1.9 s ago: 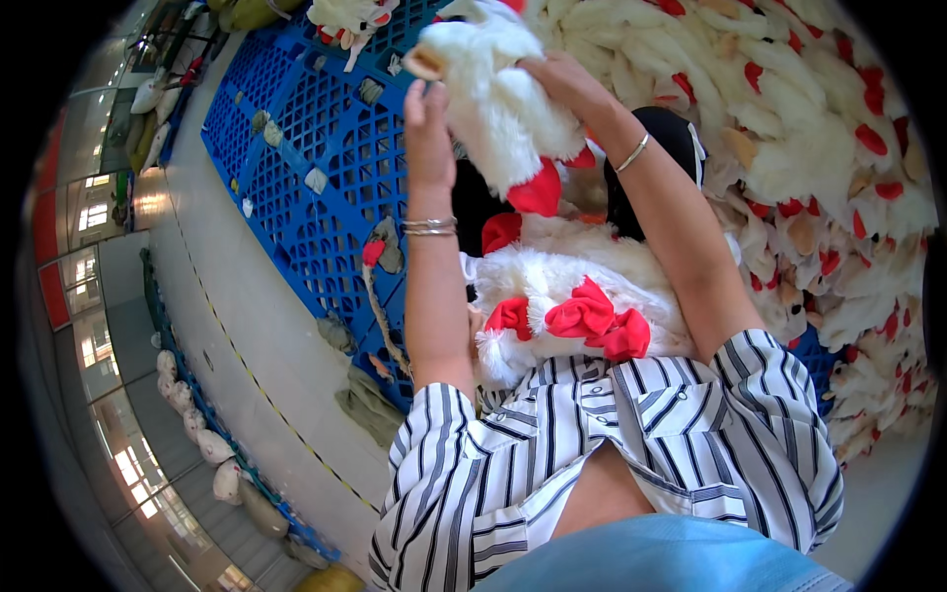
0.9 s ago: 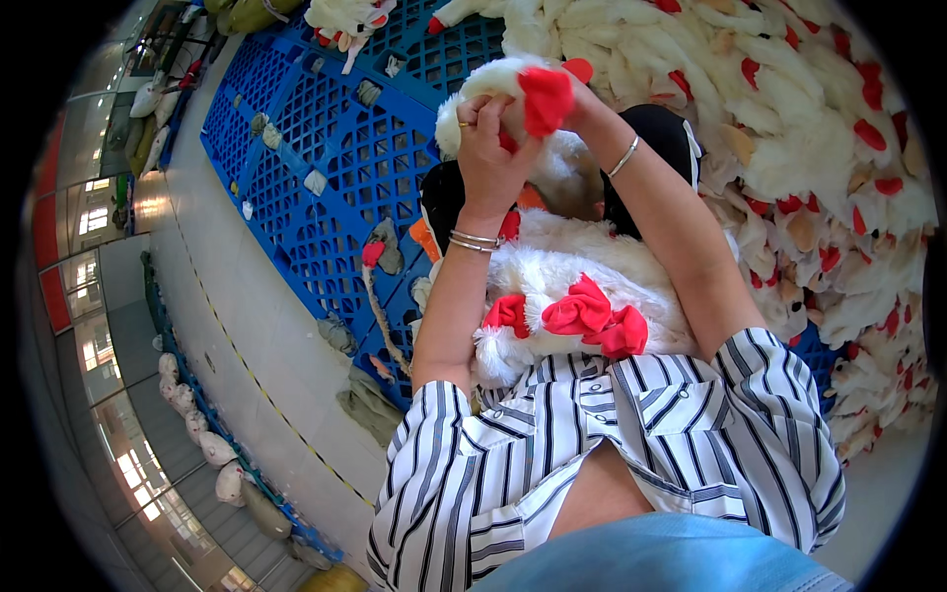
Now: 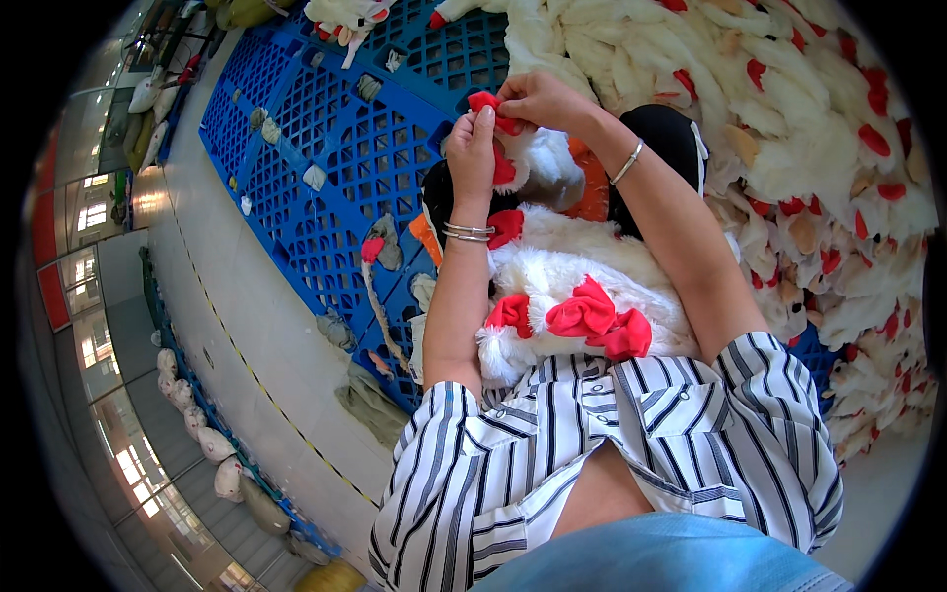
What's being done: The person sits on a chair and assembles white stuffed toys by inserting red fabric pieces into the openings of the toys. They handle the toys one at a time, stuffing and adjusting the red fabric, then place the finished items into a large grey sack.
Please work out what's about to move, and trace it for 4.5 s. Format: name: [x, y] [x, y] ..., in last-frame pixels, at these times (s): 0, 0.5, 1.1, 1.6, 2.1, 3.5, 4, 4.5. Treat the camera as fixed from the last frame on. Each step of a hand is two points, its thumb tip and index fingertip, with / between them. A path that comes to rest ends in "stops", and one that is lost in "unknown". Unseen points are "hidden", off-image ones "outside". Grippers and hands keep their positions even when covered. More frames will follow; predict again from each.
left hand: [491, 112]/[498, 119] [508, 124]/[505, 130] [513, 130]/[513, 137] [506, 129]/[512, 133] [474, 125]/[471, 119] [492, 130]/[492, 129] [434, 113]/[438, 115] [417, 97]/[432, 101]
right hand: [496, 105]/[500, 108] [512, 109]/[509, 114] [508, 107]/[502, 111] [503, 107]/[500, 112] [487, 103]/[500, 107] [527, 118]/[514, 115] [526, 85]/[520, 89] [497, 113]/[500, 109]

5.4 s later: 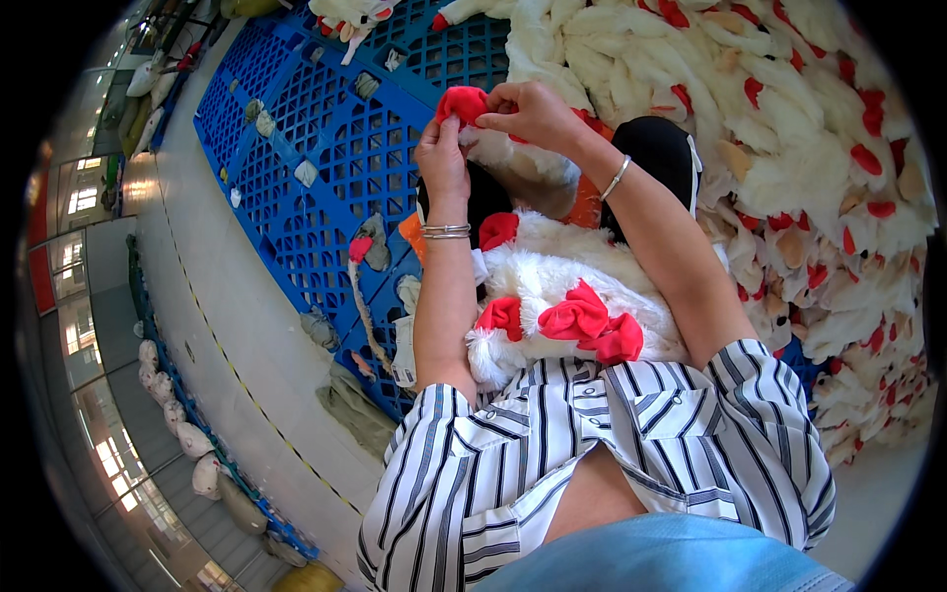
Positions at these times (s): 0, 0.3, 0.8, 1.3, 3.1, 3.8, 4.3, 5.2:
white plush toy skin with red feet: [562, 297] [562, 297] [562, 297] [562, 297] [562, 297] [569, 304] [565, 176] [503, 135]
left hand: [449, 112]/[455, 105] [456, 114]/[461, 106] [473, 120]/[476, 113] [469, 124]/[469, 123] [444, 118]/[453, 115] [512, 301]/[530, 284] [496, 314]/[506, 296] [442, 126]/[440, 106]
right hand: [482, 122]/[494, 115] [482, 125]/[498, 114] [495, 114]/[486, 111] [507, 111]/[506, 107] [495, 276]/[503, 269] [519, 282]/[520, 261] [624, 133]/[592, 112] [511, 157]/[500, 151]

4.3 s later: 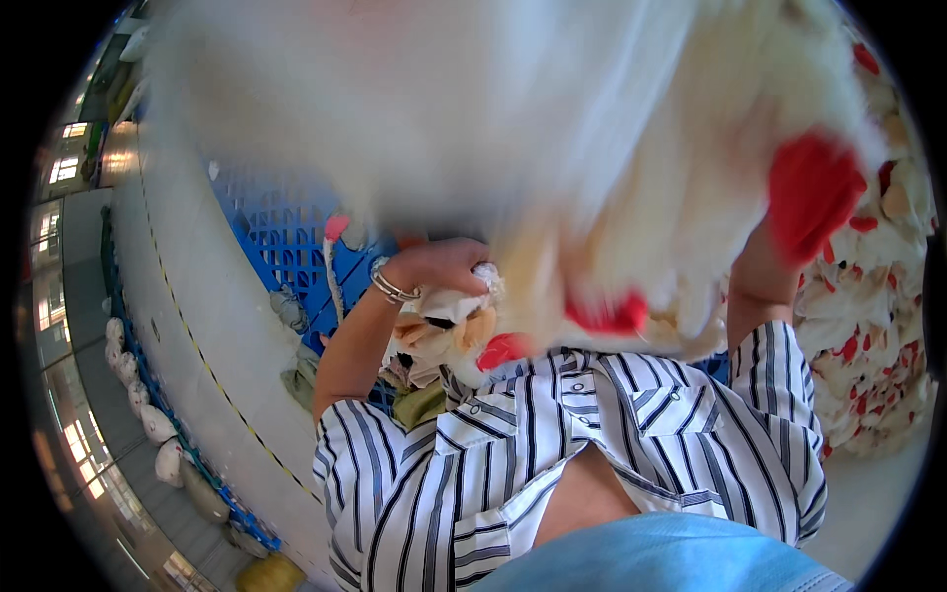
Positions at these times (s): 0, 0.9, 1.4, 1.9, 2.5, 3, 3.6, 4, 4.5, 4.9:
white plush toy skin with red feet: [592, 148] [519, 106] [507, 109] [508, 118] [496, 138] [499, 115] [539, 139] [525, 130] [466, 112] [470, 114]
left hand: [482, 292]/[494, 275] [458, 86]/[458, 67] [485, 154]/[488, 107] [422, 79]/[441, 73] [401, 50]/[454, 48] [326, 91]/[362, 91] [529, 112]/[505, 74] [493, 96]/[485, 90] [403, 66]/[428, 66] [421, 56]/[441, 60]
right hand: [669, 111]/[634, 87] [522, 132]/[510, 124] [511, 72]/[493, 58] [536, 34]/[520, 39] [520, 49]/[485, 71] [555, 35]/[556, 49] [529, 36]/[546, 48] [556, 22]/[561, 31] [503, 93]/[497, 90] [488, 107]/[497, 122]

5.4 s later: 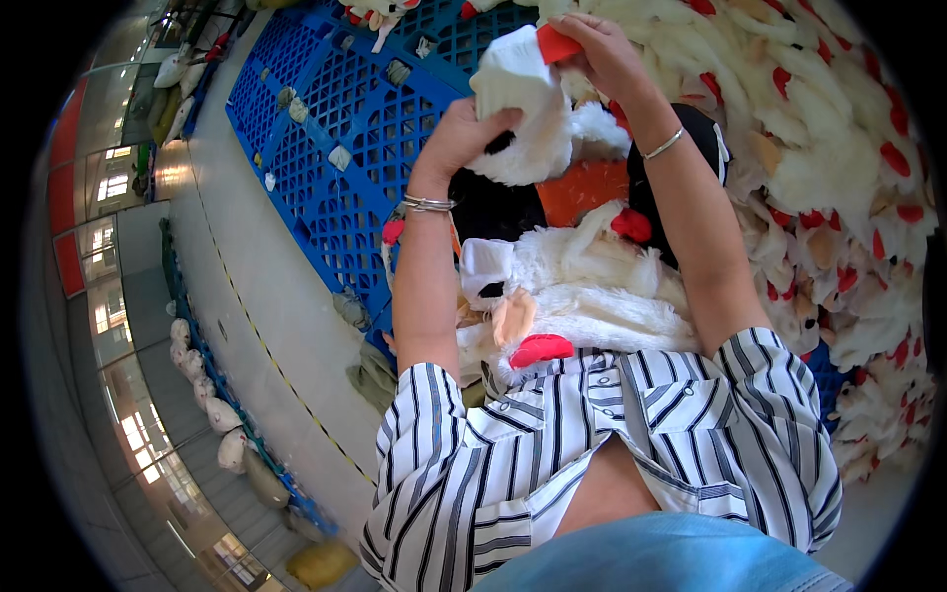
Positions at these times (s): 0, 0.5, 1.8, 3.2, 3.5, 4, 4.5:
white plush toy skin with red feet: [533, 115] [537, 105] [558, 135] [546, 144] [551, 151] [552, 158] [545, 157]
left hand: [510, 105]/[512, 99] [491, 113]/[497, 106] [529, 98]/[520, 86] [520, 120]/[516, 121] [505, 107]/[497, 107] [506, 104]/[511, 108] [506, 111]/[503, 115]
right hand: [558, 21]/[545, 26] [534, 60]/[523, 51] [528, 78]/[521, 79] [543, 80]/[547, 71] [508, 103]/[524, 97] [498, 106]/[518, 104] [511, 109]/[516, 96]

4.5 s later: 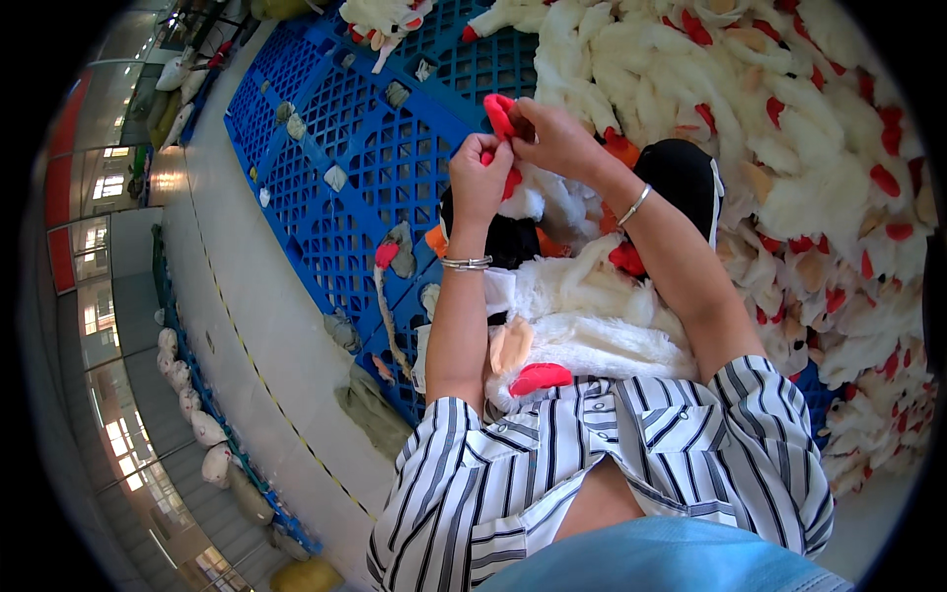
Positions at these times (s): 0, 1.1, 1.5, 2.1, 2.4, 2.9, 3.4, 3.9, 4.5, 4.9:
white plush toy skin with red feet: [545, 189] [541, 182] [543, 186] [523, 175] [528, 182] [539, 175] [539, 184] [551, 189] [555, 194] [519, 159]
left hand: [509, 143]/[506, 147] [485, 139]/[489, 136] [503, 136]/[507, 140] [430, 101]/[463, 93] [428, 97]/[470, 88] [476, 126]/[480, 111] [488, 130]/[488, 121] [497, 136]/[493, 136] [508, 159]/[511, 150] [321, 183]/[345, 154]
right hand: [514, 142]/[519, 128] [532, 118]/[529, 115] [542, 121]/[529, 119] [518, 126]/[519, 125] [502, 145]/[499, 135] [513, 119]/[515, 118] [501, 131]/[511, 121] [511, 132]/[503, 127] [521, 145]/[521, 142] [597, 65]/[605, 72]

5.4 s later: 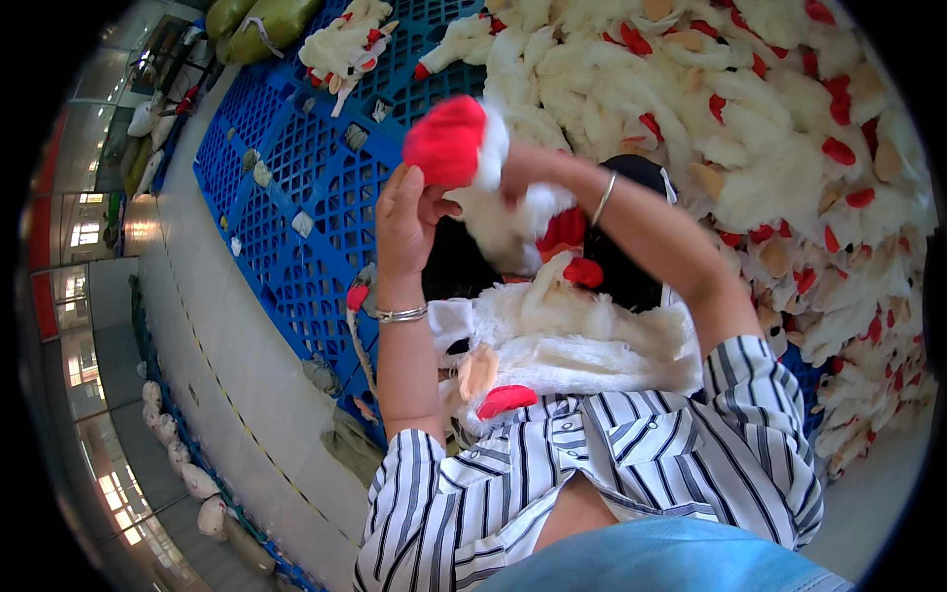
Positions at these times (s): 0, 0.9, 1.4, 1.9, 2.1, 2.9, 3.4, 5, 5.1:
white plush toy skin with red feet: [545, 329] [528, 335] [503, 204] [436, 201] [401, 201] [421, 180] [455, 245] [489, 238] [492, 240]
left hand: [404, 170]/[431, 152] [365, 220]/[378, 210] [429, 223]/[450, 192] [369, 204]/[337, 163] [390, 200]/[374, 174] [389, 196]/[393, 174] [376, 195]/[395, 177] [469, 210]/[440, 183] [474, 216]/[451, 190]
right hand: [487, 184]/[467, 155] [485, 331]/[469, 314] [437, 105]/[422, 92] unknown

